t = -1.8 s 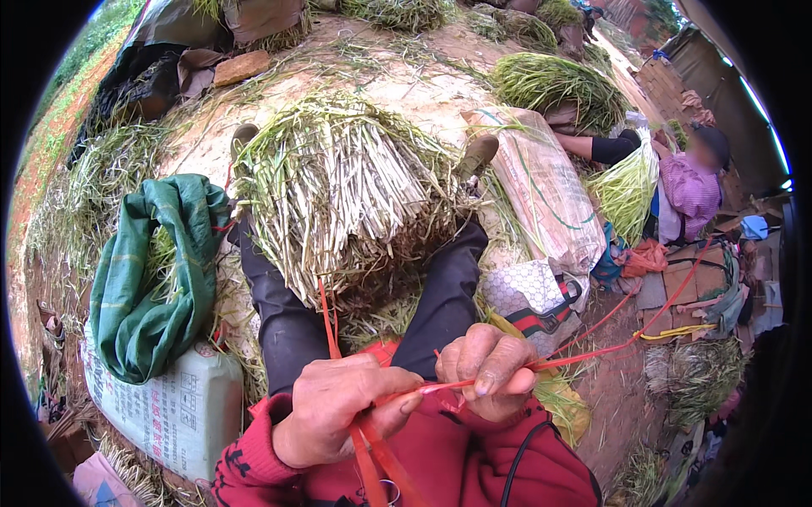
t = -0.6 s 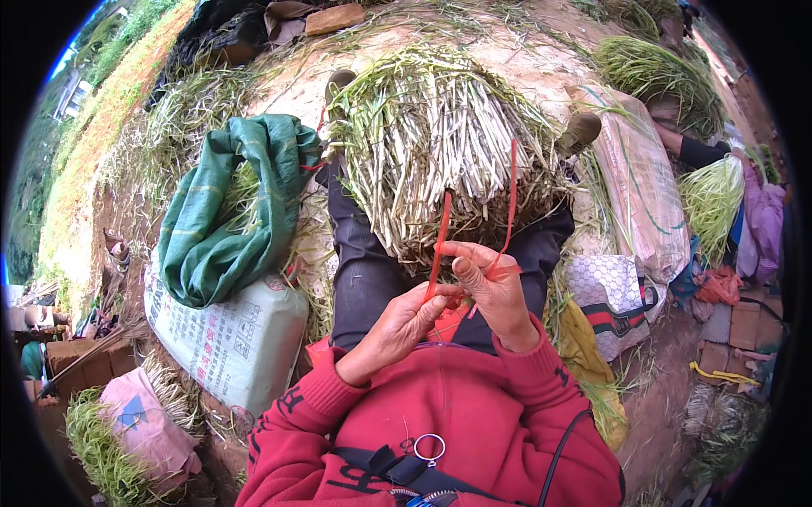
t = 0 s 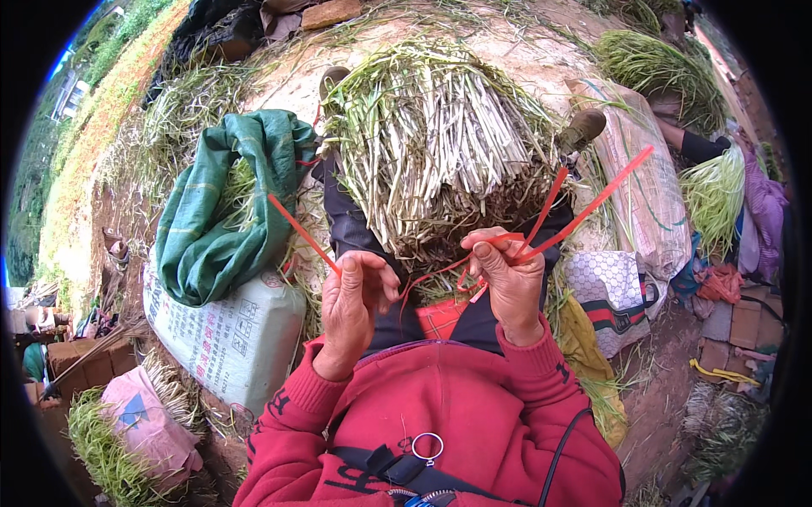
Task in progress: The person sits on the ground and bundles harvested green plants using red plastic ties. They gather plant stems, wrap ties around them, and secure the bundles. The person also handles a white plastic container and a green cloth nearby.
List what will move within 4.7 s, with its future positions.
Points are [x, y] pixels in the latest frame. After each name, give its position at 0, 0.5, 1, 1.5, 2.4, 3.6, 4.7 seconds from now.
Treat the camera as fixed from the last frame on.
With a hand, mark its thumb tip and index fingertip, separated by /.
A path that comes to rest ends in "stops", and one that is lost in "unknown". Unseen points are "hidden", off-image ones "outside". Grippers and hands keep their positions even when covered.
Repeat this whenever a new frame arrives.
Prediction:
red plastic ties: [476, 260] [393, 318] [419, 313] [407, 312] [402, 318] [407, 308] [416, 301]
left hand: [343, 258]/[379, 263] [384, 278]/[398, 273] [409, 317]/[411, 303] [395, 321]/[405, 306] [404, 314]/[410, 319] [397, 307]/[400, 301] [396, 308]/[394, 309]
right hand: [478, 247]/[470, 239] [402, 332]/[402, 324] [417, 302]/[415, 298] [411, 320]/[412, 312] [411, 329]/[406, 319] [420, 304]/[411, 314] [411, 305]/[405, 312]

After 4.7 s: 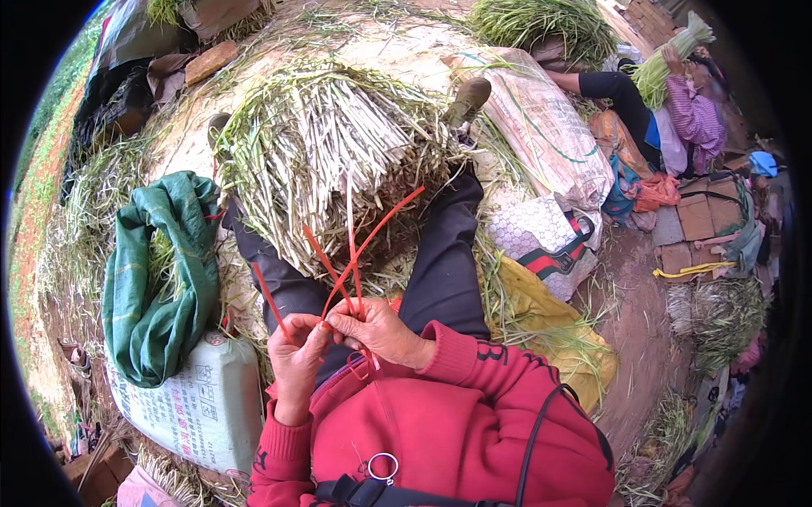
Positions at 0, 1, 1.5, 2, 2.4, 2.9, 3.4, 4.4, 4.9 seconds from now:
red plastic ties: [336, 311] [443, 478] outside [491, 326] [466, 227] [422, 214] [359, 305] [324, 306] [333, 312]
left hand: [320, 324]/[319, 325] outside outside [436, 335]/[436, 319] [406, 245]/[421, 239] [385, 235]/[387, 202] [317, 273]/[332, 264] [319, 310]/[324, 292] [325, 313]/[323, 313]
right hand: [331, 316]/[329, 324] outside outside [575, 355]/[499, 340] [563, 170]/[520, 197] [386, 204]/[371, 189] [335, 304]/[322, 289] [335, 307]/[340, 298] [335, 314]/[336, 303]

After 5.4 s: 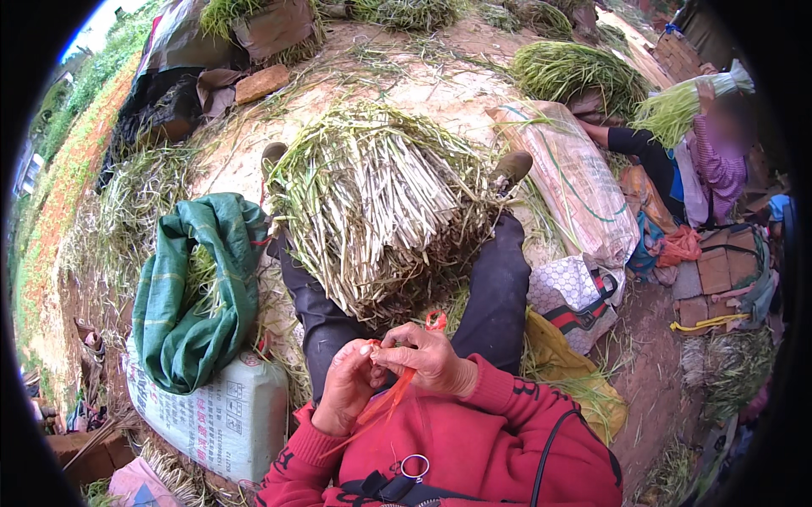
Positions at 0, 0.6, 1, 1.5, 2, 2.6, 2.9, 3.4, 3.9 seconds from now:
red plastic ties: [400, 370] [394, 374] [384, 353] [394, 330] [418, 331] [390, 342] [374, 341] [378, 351] [387, 339]
left hand: [364, 344]/[371, 348] [362, 341]/[385, 342] [366, 347]/[365, 348] [362, 341]/[365, 337] [364, 330]/[378, 329] [387, 351]/[387, 342] [374, 349]/[375, 337] [373, 345]/[372, 336] [366, 333]/[373, 339]
right hand: [383, 360]/[373, 351] [386, 362]/[376, 359] [377, 367]/[374, 358] [389, 336]/[383, 342] [404, 338]/[383, 326] [385, 344]/[375, 331] [389, 339]/[382, 330] [389, 343]/[384, 334] [386, 348]/[377, 333]

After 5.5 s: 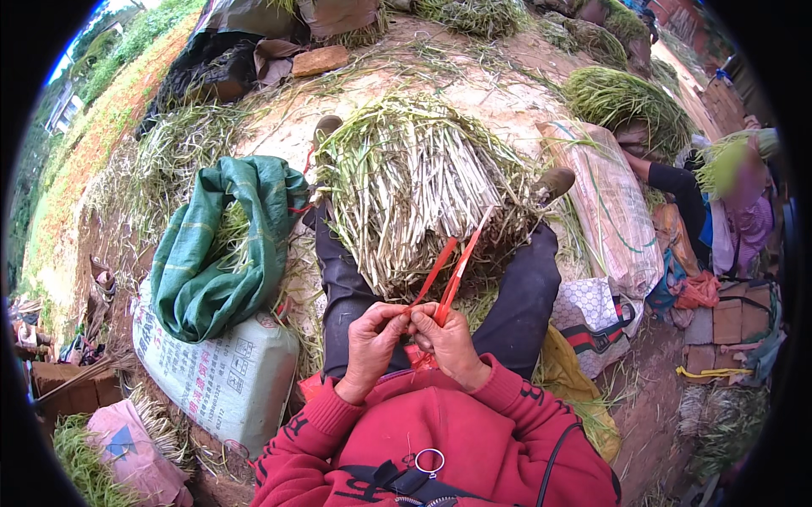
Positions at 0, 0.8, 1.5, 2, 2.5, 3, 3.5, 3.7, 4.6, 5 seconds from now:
red plastic ties: [429, 311] [490, 449] [597, 444] [529, 368] [450, 306] [675, 310] [607, 307] [585, 320] hidden hidden
left hand: [405, 317]/[409, 311] outside outside [479, 402]/[485, 393] [379, 325]/[378, 324] [478, 334]/[481, 316] [488, 340]/[490, 333] [487, 344]/[490, 335] [423, 365]/[427, 354] [432, 356]/[432, 349]
right hand: [416, 314]/[410, 315] [518, 506]/outside outside/[568, 505] [501, 398]/[500, 335] [447, 298]/[412, 318] [689, 305]/[676, 294] [605, 316]/[604, 312] [580, 331]/[586, 323] [609, 297]/[612, 289] [651, 315]/[651, 314]

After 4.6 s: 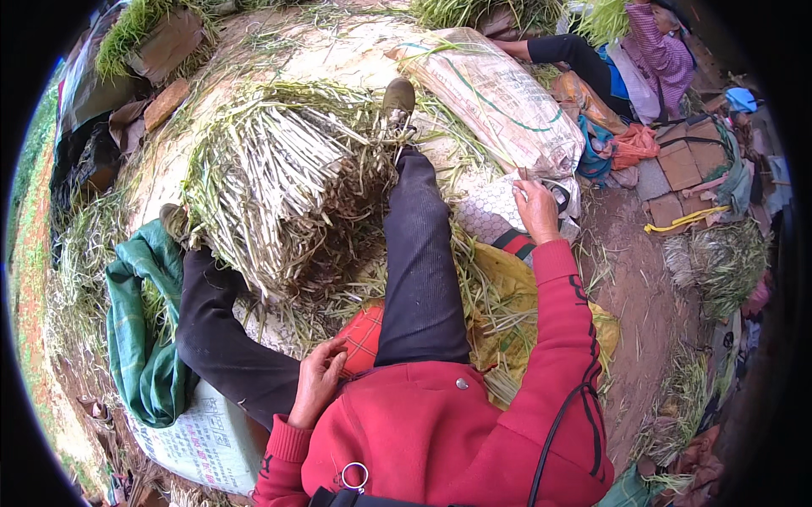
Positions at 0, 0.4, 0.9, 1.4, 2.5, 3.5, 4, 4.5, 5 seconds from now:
single green stalk: hidden hidden hidden hidden [677, 202] [206, 422] [239, 372] [710, 227] [550, 401]
left hand: [342, 354]/[342, 341] [356, 338]/[356, 329] [354, 328]/[353, 323] [339, 353]/[338, 342] [376, 352]/[378, 340] [224, 399]/[228, 384] [275, 373]/[272, 356] [356, 348]/[357, 335] [351, 338]/[353, 331]
right hand: [520, 190]/[521, 181] [585, 187]/[585, 186] [556, 194]/[557, 187] [569, 145]/[570, 149] [660, 237]/[650, 226] [246, 390]/[232, 386] [299, 318]/[290, 313] [664, 280]/[662, 267] [543, 364]/[540, 362]

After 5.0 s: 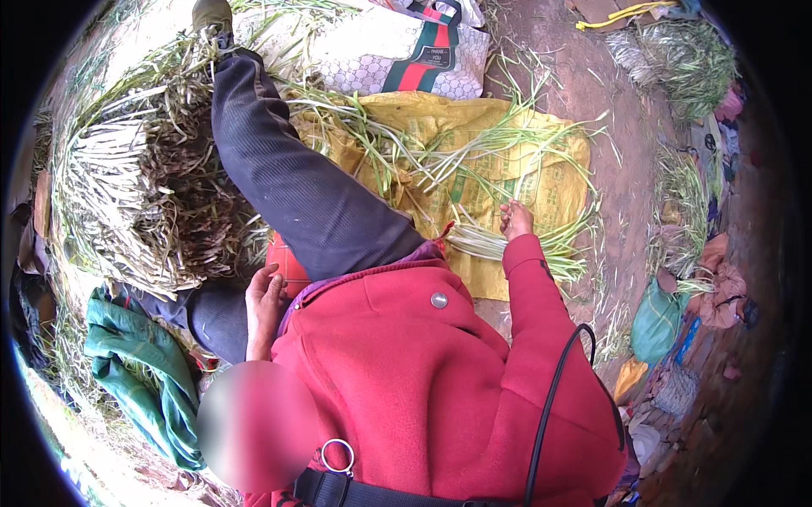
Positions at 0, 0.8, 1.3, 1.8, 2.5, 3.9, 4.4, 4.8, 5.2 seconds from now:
bunch of green plant stems: hidden hidden hidden hidden [105, 193] [58, 205] [50, 239] [46, 202] [82, 205]
left hand: [277, 275]/[278, 265] [273, 267]/[275, 260] [272, 271]/[274, 264] [263, 291]/[261, 282] [250, 266]/[241, 248] [80, 259]/[77, 272] [60, 248]/[52, 241] [88, 213]/[64, 198] [125, 241]/[110, 231]
right hand: [514, 197]/[510, 196] [518, 255]/[517, 258] [485, 231]/[481, 240] [402, 78]/[403, 99] [102, 188]/[85, 169] [65, 123]/[67, 102] [47, 241]/[35, 214] [110, 190]/[109, 182] [160, 163]/[151, 157]

